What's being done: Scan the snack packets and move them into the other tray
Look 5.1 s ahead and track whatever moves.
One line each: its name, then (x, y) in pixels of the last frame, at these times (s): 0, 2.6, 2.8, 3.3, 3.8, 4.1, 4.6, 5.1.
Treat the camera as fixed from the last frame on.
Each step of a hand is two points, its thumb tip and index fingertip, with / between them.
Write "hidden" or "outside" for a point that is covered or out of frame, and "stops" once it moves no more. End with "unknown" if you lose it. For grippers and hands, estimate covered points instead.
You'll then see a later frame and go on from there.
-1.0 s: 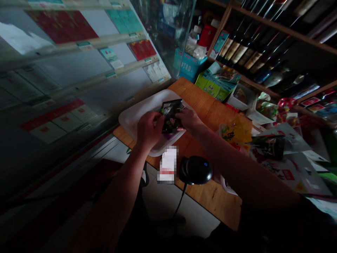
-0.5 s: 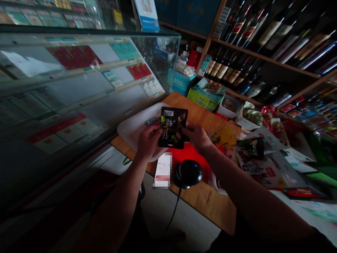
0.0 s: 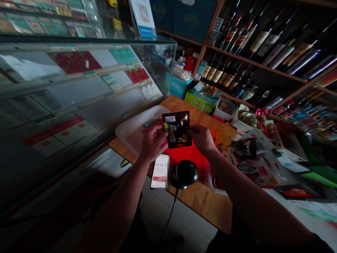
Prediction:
black snack pouch: (177, 129) (180, 126) (185, 129) (193, 137) (197, 137) (212, 147) (267, 170) (316, 182)
left hand: (168, 133)/(168, 128) (174, 136)/(175, 137) (177, 137)/(178, 137) (180, 143)/(181, 146) (183, 144)/(183, 143) (199, 154)/(197, 152) (255, 167)/(257, 166) (312, 175)/(315, 177)
right hand: (188, 131)/(186, 132) (208, 146)/(208, 144) (199, 143)/(199, 138) (200, 149)/(198, 151) (205, 150)/(203, 153) (223, 162)/(223, 165) (280, 187)/(274, 188) (336, 204)/(315, 200)

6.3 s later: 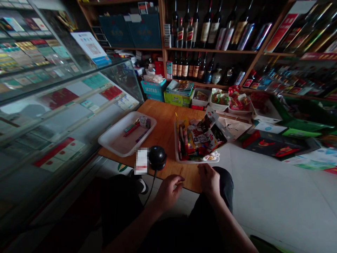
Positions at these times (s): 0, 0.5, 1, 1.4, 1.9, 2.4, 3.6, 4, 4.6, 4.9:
small white snack packet: (143, 122) (143, 122) (143, 122) (143, 122) (143, 122) (143, 122) hidden (141, 125) (146, 124) (153, 124)
white tray heaped with snacks: (196, 142) (196, 137) (195, 126) stops
left hand: (182, 184)/(185, 180) (163, 198)/(167, 196) (159, 193)/(162, 196) (147, 167)/(146, 159) (150, 163)/(151, 155) (151, 163)/(152, 155) (137, 120)/(138, 123) (137, 121)/(138, 123) (133, 123)/(135, 122) (139, 125)/(139, 124)
right hand: (200, 165)/(198, 170) (190, 151)/(187, 156) (188, 146)/(188, 151) (168, 166)/(168, 162) (163, 167)/(164, 155) (165, 166)/(166, 157) (138, 122)/(139, 121) (138, 120)/(137, 120) (148, 117)/(149, 118) (156, 121)/(155, 118)

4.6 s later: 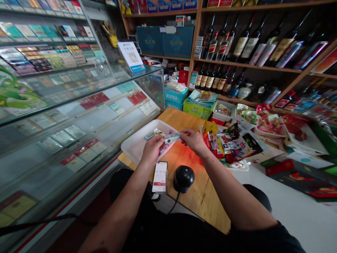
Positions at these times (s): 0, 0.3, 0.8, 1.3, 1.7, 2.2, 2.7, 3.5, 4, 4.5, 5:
small white snack packet: (172, 138) (182, 142) (192, 153) (190, 151) (191, 151) (191, 154) (190, 154) (191, 155) (192, 155) (200, 146) (228, 141)
left hand: (165, 139)/(165, 137) (174, 145)/(173, 142) (187, 155)/(184, 147) (187, 154)/(182, 154) (187, 153)/(184, 155) (186, 156)/(184, 157) (186, 157)/(184, 157) (187, 156)/(185, 156) (187, 157)/(186, 157) (194, 150)/(191, 149) (223, 146)/(221, 143)
right hand: (180, 134)/(180, 134) (191, 142)/(190, 137) (202, 150)/(198, 149) (195, 152)/(195, 149) (195, 156)/(193, 150) (194, 159)/(193, 154) (194, 159)/(193, 154) (194, 158)/(192, 155) (195, 160)/(192, 156) (202, 155)/(203, 148) (230, 147)/(228, 144)

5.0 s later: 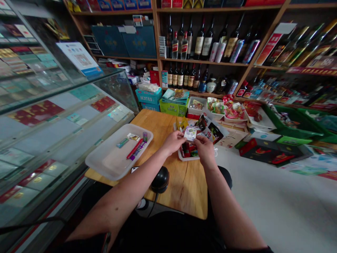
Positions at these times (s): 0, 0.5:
small white snack packet: (191, 134) (194, 127)
right hand: (194, 139)/(194, 136) (204, 139)/(204, 137)

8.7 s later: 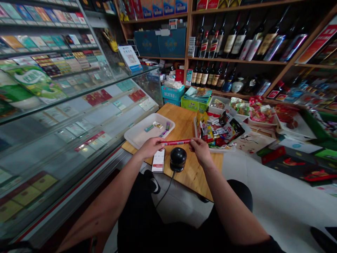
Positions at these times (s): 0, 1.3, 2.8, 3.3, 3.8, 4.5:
long red snack stick: (175, 143) (181, 142) (206, 140) stops
left hand: (166, 146)/(167, 143) (172, 139)/(170, 137) (194, 129)/(193, 126) (156, 139)/(156, 137) (160, 140)/(159, 137) (153, 138)/(152, 138)
right hand: (190, 140)/(190, 140) (192, 145)/(192, 145) (211, 147)/(210, 148) (207, 153)/(209, 151) (206, 162)/(208, 160) (211, 163)/(213, 157)

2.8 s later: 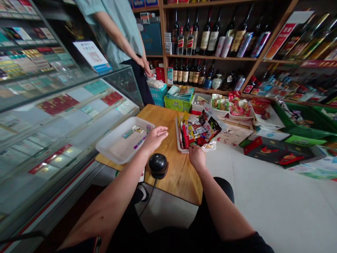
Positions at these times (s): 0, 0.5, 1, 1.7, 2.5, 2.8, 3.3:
long purple candy stick: (140, 142) (140, 142) (140, 140) (134, 140) (143, 155) (147, 151) (151, 147)
left hand: (169, 133)/(168, 130) (131, 147)/(132, 145) (139, 146)/(138, 143) (130, 146)/(128, 146) (130, 158)/(134, 154) (133, 153)/(133, 149) (137, 146)/(139, 146)
right hand: (192, 148)/(190, 149) (188, 155)/(189, 153) (186, 165)/(189, 162) (190, 166)/(192, 160) (158, 154)/(159, 152) (158, 150)/(160, 148) (165, 146)/(166, 149)

